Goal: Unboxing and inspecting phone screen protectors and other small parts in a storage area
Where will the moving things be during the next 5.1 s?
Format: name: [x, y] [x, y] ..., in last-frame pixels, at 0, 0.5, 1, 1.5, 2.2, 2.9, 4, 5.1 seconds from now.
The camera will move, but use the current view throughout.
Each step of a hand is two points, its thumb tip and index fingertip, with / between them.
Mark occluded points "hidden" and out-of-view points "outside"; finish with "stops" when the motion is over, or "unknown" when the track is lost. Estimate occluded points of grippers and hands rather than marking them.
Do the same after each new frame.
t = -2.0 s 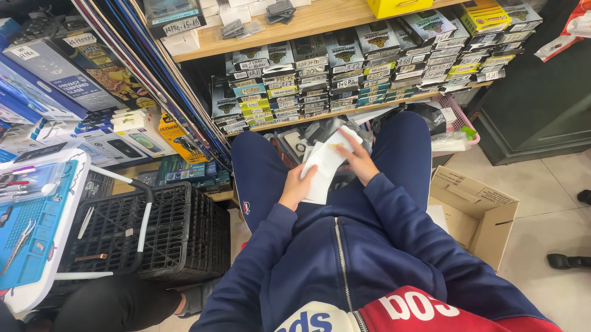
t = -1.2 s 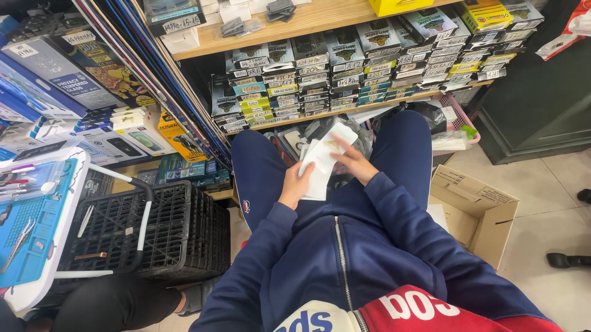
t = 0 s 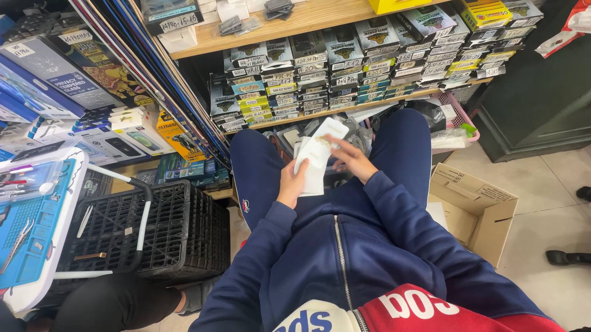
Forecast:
white backing sheet with gold logo: [324, 142] [324, 142] [320, 139] [327, 143] [333, 147] [337, 144] [345, 132] [336, 145]
white paper sleeve: [312, 171] [312, 172] [311, 170] [314, 172] [317, 177] [321, 174] [321, 179] [320, 179]
left hand: [311, 159]/[309, 157] [313, 159]/[310, 157] [309, 157]/[306, 156] [314, 160]/[312, 158] [318, 164]/[317, 162] [326, 166]/[321, 162] [318, 162]/[319, 170] [320, 161]/[319, 168]
right hand: [331, 148]/[327, 136] [339, 142]/[339, 127] [326, 158]/[319, 157] [322, 165]/[313, 154] [320, 169]/[311, 160] [338, 141]/[338, 139] [352, 131]/[351, 129] [338, 140]/[340, 133]

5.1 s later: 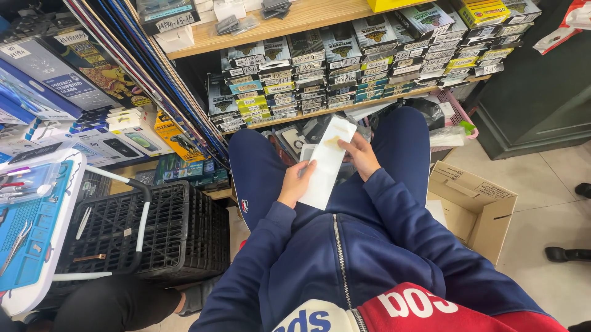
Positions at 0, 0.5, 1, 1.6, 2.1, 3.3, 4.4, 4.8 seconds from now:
white paper sleeve: [319, 179] [319, 176] [341, 150] [459, 221] [439, 256] hidden hidden hidden
screen protector with black and red print: hidden hidden [312, 173] [311, 174] [312, 174] [320, 171] stops
translucent white protector sleeves: [306, 156] [305, 156] [312, 173] [311, 174] [312, 174] [318, 172] stops
left hand: [319, 161]/[319, 168] [318, 161]/[318, 166] [308, 159]/[313, 158] [308, 165]/[315, 162] [309, 165]/[316, 161] [316, 164]/[314, 163] [318, 166]/[318, 166] [320, 166]/[318, 170]
right hand: [337, 139]/[339, 133] [333, 147]/[331, 145] [359, 132]/[361, 126] [488, 224]/[489, 223] [457, 273]/[453, 270] [332, 150]/[332, 144] [337, 142]/[339, 146] [337, 142]/[335, 150]

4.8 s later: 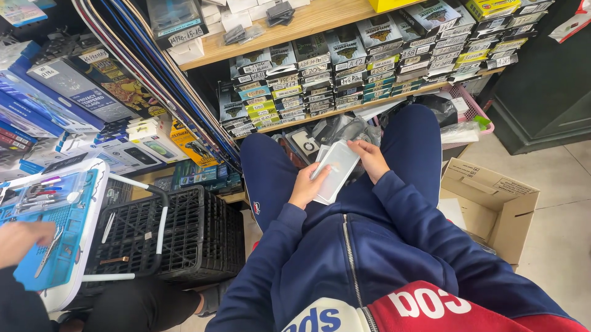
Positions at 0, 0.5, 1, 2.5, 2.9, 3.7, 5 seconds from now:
screen protector with black and red print: [334, 171] [338, 168] [336, 171] [347, 159] [356, 144] [352, 143] [339, 144]
translucent white protector sleeves: [332, 172] [336, 171] [334, 173] [338, 170] [336, 169] [325, 171] [320, 173]
left hand: [332, 167]/[331, 170] [334, 168]/[331, 172] [334, 168]/[331, 174] [335, 172]/[330, 177] [331, 166]/[329, 174] [324, 161]/[327, 166] [321, 160]/[323, 163]
right hand: [349, 143]/[347, 150] [343, 148]/[346, 149] [344, 150]/[344, 152] [362, 134]/[360, 138] [362, 133]/[358, 140] [351, 136]/[352, 144] [329, 170]/[321, 159]

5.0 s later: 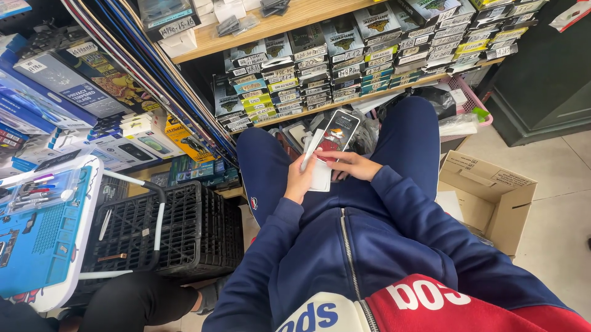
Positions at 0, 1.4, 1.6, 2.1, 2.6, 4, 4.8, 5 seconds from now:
right hand: [327, 163]/[318, 153] [332, 154]/[322, 153] [348, 132]/[347, 119] [327, 161]/[320, 158] [347, 133]/[351, 115] [328, 166]/[320, 161] [327, 167]/[318, 159] [328, 161]/[320, 155]

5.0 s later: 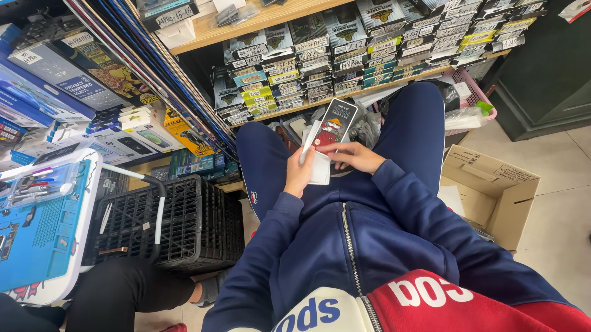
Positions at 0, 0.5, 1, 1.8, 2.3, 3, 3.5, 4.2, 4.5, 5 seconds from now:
right hand: [329, 155]/[320, 148] [327, 151]/[323, 134] [341, 129]/[349, 106] [331, 142]/[328, 124] [344, 133]/[346, 111] [340, 135]/[341, 114] [343, 131]/[350, 109] [337, 136]/[337, 118] [326, 149]/[321, 137] [346, 125]/[352, 117]

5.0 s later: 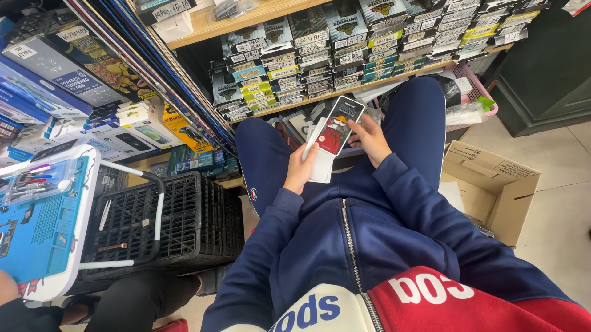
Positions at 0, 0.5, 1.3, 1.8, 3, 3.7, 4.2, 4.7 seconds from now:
screen protector with black and red print: [339, 125] [340, 131] [358, 107] [346, 116] [349, 112] stops
right hand: [347, 121]/[352, 113] [342, 125]/[339, 122] [361, 111]/[363, 108] [350, 116]/[349, 112] [351, 115]/[351, 112] [358, 112]/[356, 111] stops

